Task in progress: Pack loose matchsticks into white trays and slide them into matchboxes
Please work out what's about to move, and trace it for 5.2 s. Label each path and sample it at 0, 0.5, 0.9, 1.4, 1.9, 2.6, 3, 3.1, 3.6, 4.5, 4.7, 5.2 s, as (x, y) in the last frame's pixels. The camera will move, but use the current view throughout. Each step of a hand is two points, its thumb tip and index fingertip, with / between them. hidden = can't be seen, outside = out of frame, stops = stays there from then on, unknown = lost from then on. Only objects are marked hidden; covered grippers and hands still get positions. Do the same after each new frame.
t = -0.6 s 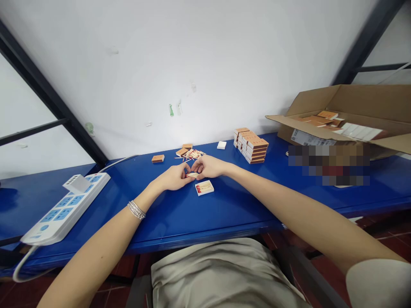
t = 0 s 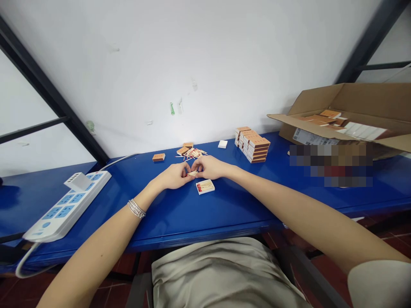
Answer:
bunch of matchsticks: (192, 174) (193, 174) (193, 174) (194, 172) (193, 174) (195, 171) (205, 182) (205, 182) (205, 183) hidden hidden hidden
left hand: (195, 177)/(190, 175) (195, 175)/(193, 180) (194, 175)/(192, 176) (192, 175)/(191, 176) (193, 175)/(189, 179) (193, 173)/(192, 178) (202, 184)/(199, 191) (202, 185)/(199, 190) (202, 186)/(202, 187) (206, 193)/(201, 183) (206, 192)/(202, 183) (204, 190)/(201, 182)
right hand: (197, 177)/(192, 173) (194, 176)/(195, 178) (195, 175)/(196, 176) (195, 174)/(195, 174) (198, 174)/(197, 175) (202, 173)/(202, 175) (208, 186)/(207, 184) (208, 184)/(207, 181) (208, 181)/(207, 179) (211, 185)/(212, 183) (211, 189)/(212, 183) (211, 194)/(209, 181)

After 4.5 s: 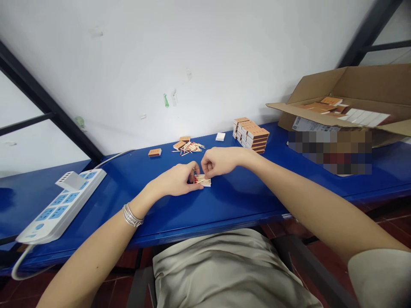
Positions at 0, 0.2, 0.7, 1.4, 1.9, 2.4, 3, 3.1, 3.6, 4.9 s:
left hand: (204, 187)/(199, 177) (204, 187)/(199, 178) (201, 184)/(198, 177) (203, 185)/(200, 178) (190, 173)/(186, 166) (190, 171)/(189, 171) (190, 170)/(189, 171) (191, 170)/(191, 171) (192, 171)/(191, 172) (195, 178)/(191, 178)
right hand: (208, 180)/(209, 178) (209, 183)/(210, 177) (209, 189)/(207, 175) (205, 185)/(209, 175) (209, 187)/(204, 174) (199, 171)/(198, 165) (196, 169)/(195, 171) (196, 170)/(197, 172) (197, 172)/(199, 174) (201, 179)/(199, 179)

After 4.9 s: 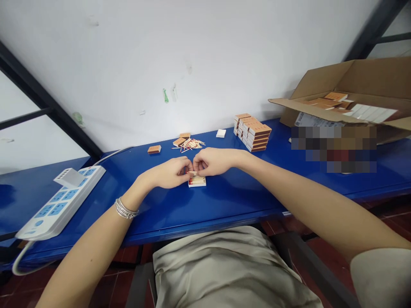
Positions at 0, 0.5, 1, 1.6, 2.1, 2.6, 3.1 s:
left hand: (194, 175)/(190, 176) (195, 179)/(193, 177) (196, 183)/(193, 176) (195, 193)/(191, 173) (197, 191)/(193, 175) (199, 190)/(192, 174) (201, 189)/(193, 173)
right hand: (200, 176)/(199, 176) (203, 171)/(200, 173) (203, 178)/(201, 177) (203, 178)/(201, 176) (201, 183)/(202, 176) stops

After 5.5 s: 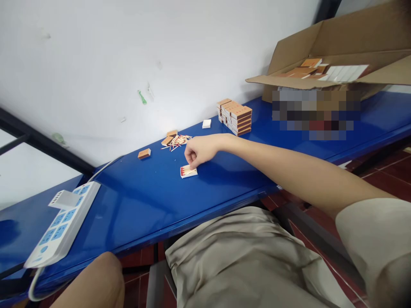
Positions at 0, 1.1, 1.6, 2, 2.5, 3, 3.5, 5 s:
white tray of matches: (189, 171) (189, 171) (189, 171) (185, 169) (193, 153) (187, 160) (188, 155) (177, 162)
right hand: (193, 170)/(192, 167) (191, 169)/(193, 166) (190, 169)/(189, 168) (189, 177)/(183, 168) (195, 160)/(189, 151) (189, 166)/(182, 159) (189, 161)/(181, 152) (187, 162)/(183, 153)

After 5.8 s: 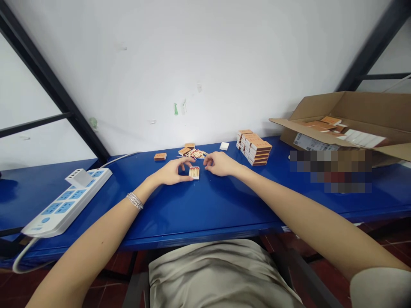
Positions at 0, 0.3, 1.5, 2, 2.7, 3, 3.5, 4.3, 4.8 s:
orange matchbox: (160, 157) (160, 157) (160, 157) (160, 157) (162, 158) (162, 158) (167, 160) (171, 162) (171, 162)
left hand: (194, 179)/(196, 162) (196, 179)/(196, 163) (194, 180)/(192, 172) (194, 179)/(190, 172) (172, 162)/(170, 154) (164, 164)/(167, 155) (172, 163)/(170, 156) (173, 166)/(175, 157) (173, 166)/(175, 157)
right hand: (208, 169)/(205, 167) (209, 169)/(204, 167) (202, 177)/(199, 170) (203, 178)/(199, 169) (205, 175)/(202, 169) (202, 176)/(199, 169) (201, 175)/(198, 168) (199, 178)/(196, 174) (195, 178)/(194, 179)

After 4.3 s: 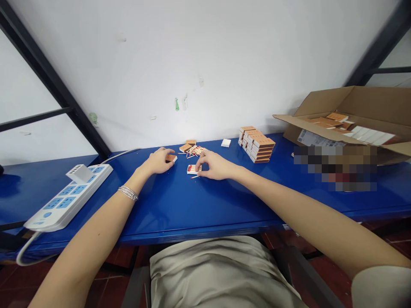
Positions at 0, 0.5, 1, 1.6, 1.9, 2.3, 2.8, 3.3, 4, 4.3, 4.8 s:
white tray of matches: (193, 169) (193, 169) (193, 169) (194, 168) (203, 156) (203, 157) (203, 157) (204, 156) (199, 154) stops
orange matchbox sleeve: (186, 148) (186, 148) (186, 148) (186, 148) (186, 148) (186, 148) (186, 148) (182, 142) (183, 156) stops
single matchstick: (195, 177) (195, 177) (191, 165) hidden hidden hidden hidden hidden hidden hidden hidden
left hand: (174, 163)/(175, 153) (173, 162)/(175, 153) (177, 164)/(178, 157) (172, 161)/(173, 153) (179, 156)/(181, 147) (171, 158)/(169, 146) (179, 149)/(175, 142) (179, 149)/(180, 139) (179, 162)/(181, 148) stops
right hand: (200, 175)/(197, 171) (196, 175)/(195, 176) (193, 165)/(193, 167) (197, 174)/(192, 161) (204, 162)/(202, 150) (205, 163)/(202, 152) (204, 162)/(202, 153) (205, 162)/(202, 152) (201, 161)/(199, 148) (201, 161)/(199, 148) (199, 162)/(196, 148)

